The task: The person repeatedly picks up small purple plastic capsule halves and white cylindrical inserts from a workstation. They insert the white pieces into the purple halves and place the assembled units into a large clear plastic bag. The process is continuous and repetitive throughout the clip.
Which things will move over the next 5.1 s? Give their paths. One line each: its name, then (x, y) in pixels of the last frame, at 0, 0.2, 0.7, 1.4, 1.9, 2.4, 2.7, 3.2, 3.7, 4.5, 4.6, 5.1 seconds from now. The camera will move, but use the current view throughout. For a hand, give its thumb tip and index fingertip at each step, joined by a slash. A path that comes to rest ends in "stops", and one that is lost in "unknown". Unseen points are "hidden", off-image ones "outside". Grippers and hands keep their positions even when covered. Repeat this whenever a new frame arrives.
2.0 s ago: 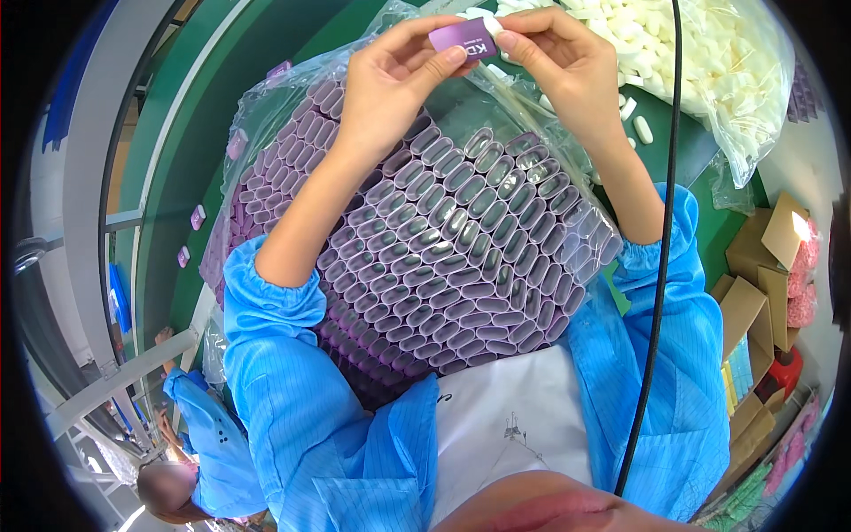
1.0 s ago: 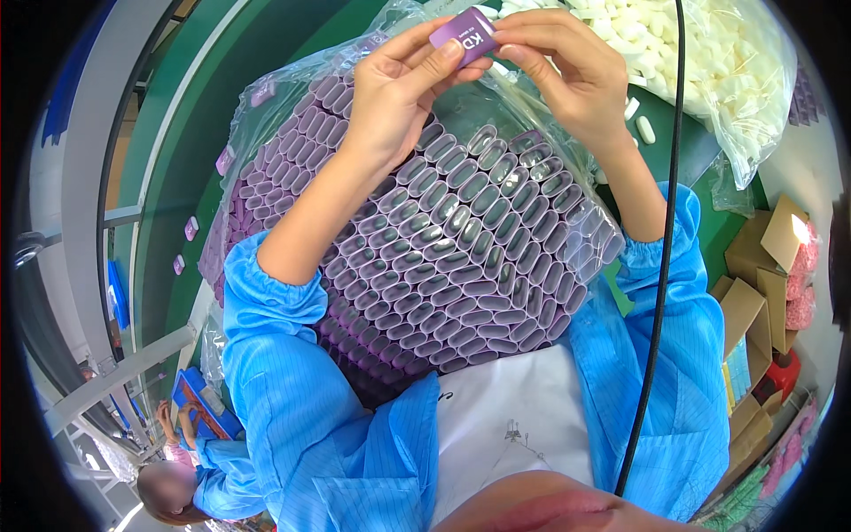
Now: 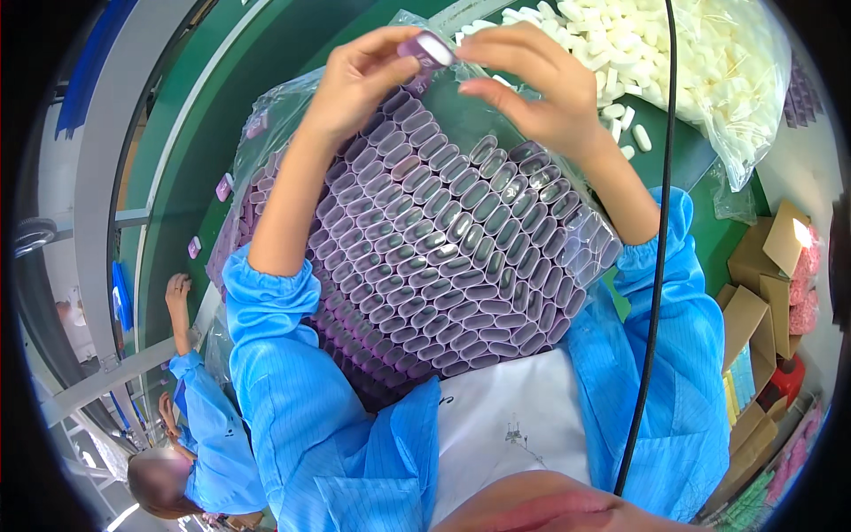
purple plastic sleeve: (425, 51) (446, 61) (452, 62) (232, 168) stops
white plastic insert: (435, 49) (455, 53) (461, 51) hidden hidden hidden hidden hidden hidden hidden hidden hidden
purple plastic sleeve: hidden hidden hidden hidden (440, 45) (471, 55) (477, 62) (470, 60) (467, 58) (472, 56) (469, 58) (320, 63)
left hand: (403, 63)/(413, 36) (436, 76)/(446, 44) (438, 72)/(448, 44) (392, 53)/(382, 40) (431, 61)/(415, 60) (461, 61)/(465, 38) (466, 68)/(466, 43) (458, 69)/(458, 41) (454, 70)/(457, 40) (456, 61)/(467, 40) (454, 59)/(467, 41) (315, 69)/(295, 64)
right hand: (478, 70)/(477, 45) (471, 84)/(477, 64) (478, 78)/(482, 62) (516, 68)/(522, 62) (522, 85)/(524, 81) (511, 55)/(507, 42) (505, 57)/(502, 43) (507, 61)/(500, 47) (506, 55)/(497, 48) (507, 65)/(502, 52) (507, 64)/(503, 51) (517, 44)/(520, 35)

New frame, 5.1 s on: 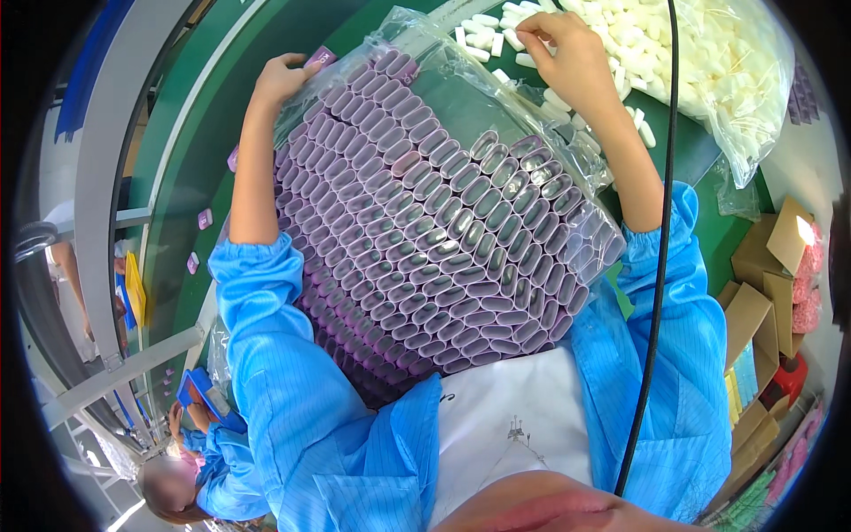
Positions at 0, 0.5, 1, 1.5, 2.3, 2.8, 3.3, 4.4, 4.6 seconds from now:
purple plastic sleeve: (320, 59) (239, 164) stops
purple plastic sleeve: hidden hidden hidden (471, 64) (465, 66) (473, 69) (473, 67) (309, 71) (309, 71)
white plastic insert: hidden (528, 64) (526, 43) (496, 46) (496, 58) (488, 53) (481, 47) hidden hidden
left hand: (315, 64)/(295, 60) (418, 75)/(405, 65) (418, 67)/(417, 53) (474, 75)/(470, 49) (474, 79)/(466, 51) (473, 76)/(474, 49) (474, 73)/(473, 45) (408, 66)/(395, 54) (397, 69)/(387, 53)
right hand: (519, 38)/(522, 29) (530, 61)/(535, 53) (522, 53)/(538, 43) (506, 59)/(507, 52) (499, 72)/(493, 52) (514, 60)/(503, 50) (503, 75)/(501, 56) (505, 84)/(522, 77) (522, 87)/(527, 77)

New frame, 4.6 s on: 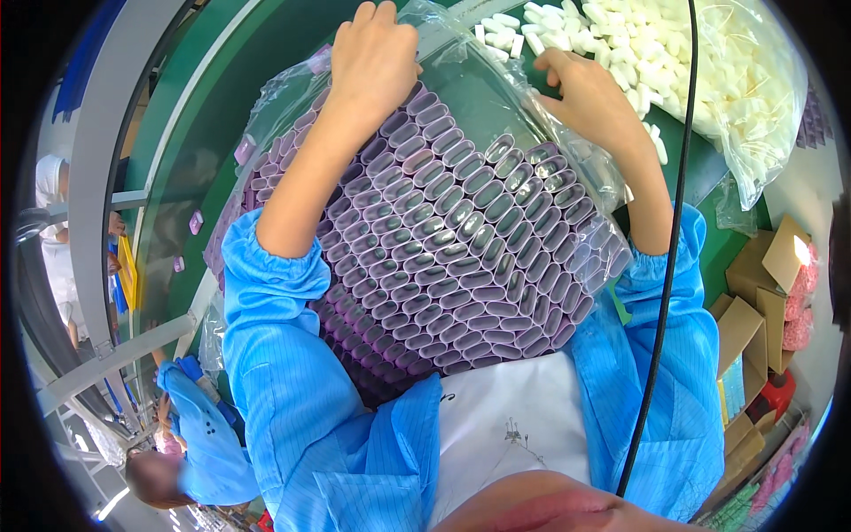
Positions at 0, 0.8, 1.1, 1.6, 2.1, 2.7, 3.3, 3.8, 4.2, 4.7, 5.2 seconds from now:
purple plastic sleeve: hidden (507, 62) (513, 63) (503, 58) (507, 63) outside (296, 81) stops
white plastic insert: hidden (527, 50) (522, 49) (518, 42) (515, 31) hidden hidden hidden hidden hidden hidden
purple plastic sleeve: hidden hidden hidden hidden hidden hidden hidden (412, 43) (476, 55) stops
left hand: (410, 63)/(400, 45) (494, 64)/(495, 39) (491, 64)/(491, 39) (486, 58)/(492, 35) (486, 54)/(494, 32) outside (421, 56)/(391, 57) (427, 51)/(403, 34) (497, 75)/(490, 45) (495, 80)/(491, 53) (502, 81)/(494, 48)
right hand: (537, 91)/(542, 80) (537, 56)/(527, 37) (535, 59)/(526, 40) (539, 66)/(532, 47) (519, 68)/(516, 37) (561, 25)/outside (502, 57)/(506, 51) (514, 70)/(513, 61) (507, 55)/(502, 36) (507, 60)/(505, 42) (509, 60)/(504, 45)

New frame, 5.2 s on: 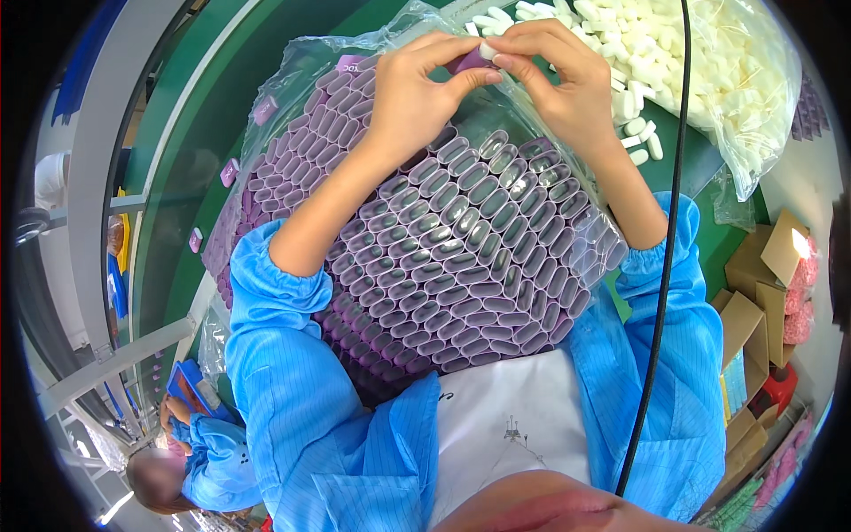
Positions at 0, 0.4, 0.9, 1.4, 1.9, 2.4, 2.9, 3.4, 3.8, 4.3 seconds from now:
purple plastic sleeve: (471, 60) (469, 66) (473, 71) (485, 74) (479, 67) (400, 63) (320, 69) stops
white plastic insert: hidden hidden hidden hidden hidden hidden hidden (549, 58) (546, 47) (501, 59)
left hand: (494, 79)/(485, 47) (492, 85)/(488, 58) (494, 88)/(491, 61) (494, 84)/(494, 58) (497, 86)/(495, 55) (330, 43)/(328, 26) (538, 159)/(526, 134) (497, 102)/(487, 75) (486, 87)/(481, 62) (501, 83)/(499, 54)
right hand: (500, 57)/(495, 43) (501, 70)/(496, 52) (505, 72)/(498, 59) (512, 70)/(508, 56) (509, 77)/(497, 55) (553, 94)/(567, 85) (556, 102)/(570, 93) (544, 42)/(544, 33) (527, 52)/(529, 38) (513, 63)/(509, 50)

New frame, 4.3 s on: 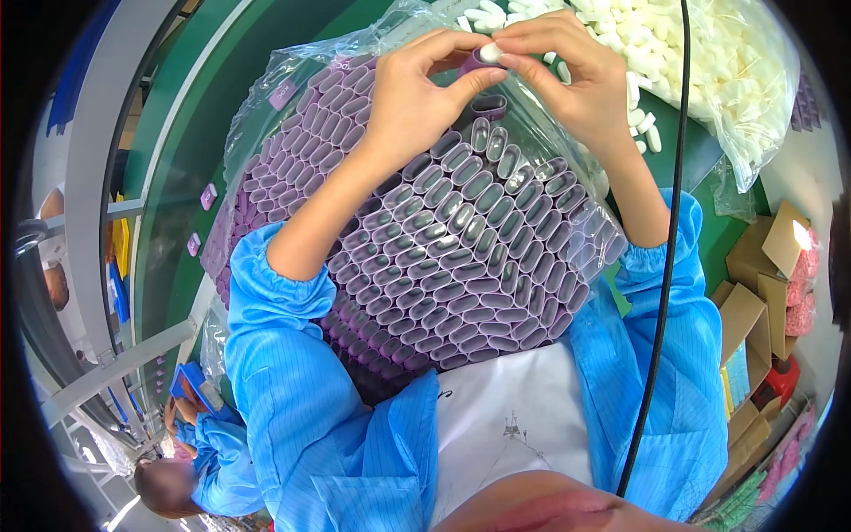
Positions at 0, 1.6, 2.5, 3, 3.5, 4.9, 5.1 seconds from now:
purple plastic sleeve: (480, 64) (292, 9) (227, 152) stops
purple plastic sleeve: (488, 106) (488, 106) (486, 86) (485, 35) (485, 37) (288, 65) (286, 67)
white plastic insert: hidden hidden (566, 56) (520, 31) (514, 29) hidden hidden
left hand: (493, 76)/(490, 47) (309, 11)/outside (497, 84)/(486, 60) (478, 43)/(470, 11) (478, 45)/(478, 19) (280, 57)/(268, 53) (376, 22)/(358, 18)
right hand: (503, 55)/(498, 42) (566, 29)/(565, 12) (563, 64)/(573, 53) (529, 43)/(530, 38) (530, 44)/(520, 30) (550, 92)/(559, 83) (554, 103)/(558, 91)

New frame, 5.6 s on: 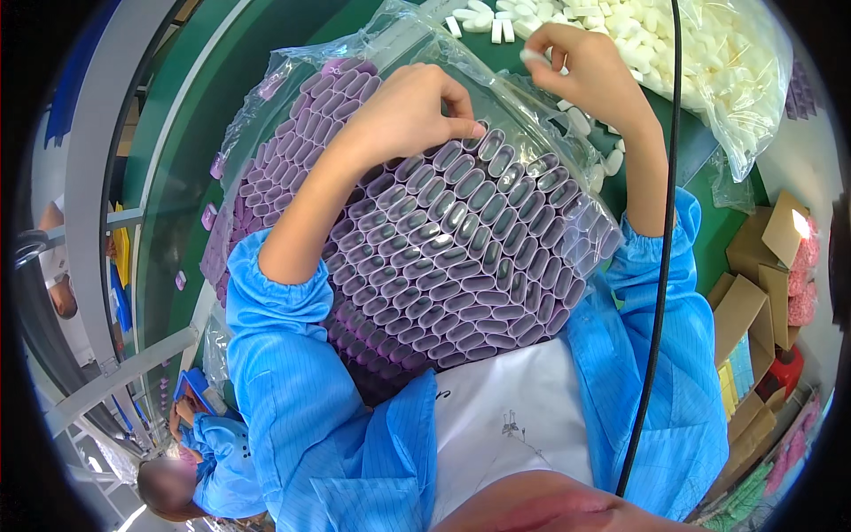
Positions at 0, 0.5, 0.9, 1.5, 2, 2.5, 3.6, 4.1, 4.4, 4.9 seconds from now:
purple plastic sleeve: (472, 136) (476, 33) (481, 41) (464, 35) (477, 50) (473, 39) (283, 74) stops
white plastic insert: (535, 60) (511, 26) (508, 21) (505, 36) (503, 34) (500, 29) hidden hidden hidden hidden
purple plastic sleeve: (492, 145) (492, 145) (492, 145) (492, 145) (492, 145) (492, 145) (492, 145) (473, 141) (483, 90) (470, 48)
white plastic insert: hidden hidden hidden hidden hidden hidden (541, 49) (524, 32) (518, 24) (497, 37)
left hand: (471, 134)/(454, 126) (449, 31)/(464, 7) (453, 43)/(475, 21) (478, 49)/(474, 23) (489, 64)/(490, 36) (483, 51)/(480, 19) (511, 149)/(485, 126) (478, 151)/(495, 135) (473, 89)/(480, 71) (462, 56)/(461, 30)
right hand: (537, 66)/(537, 56) (516, 31)/(505, 23) (516, 32)/(506, 22) (511, 39)/(501, 24) (519, 44)/(509, 29) (522, 45)/(511, 31) (543, 51)/(544, 43) (519, 39)/(535, 32) (516, 34)/(517, 22) (505, 48)/(499, 33)

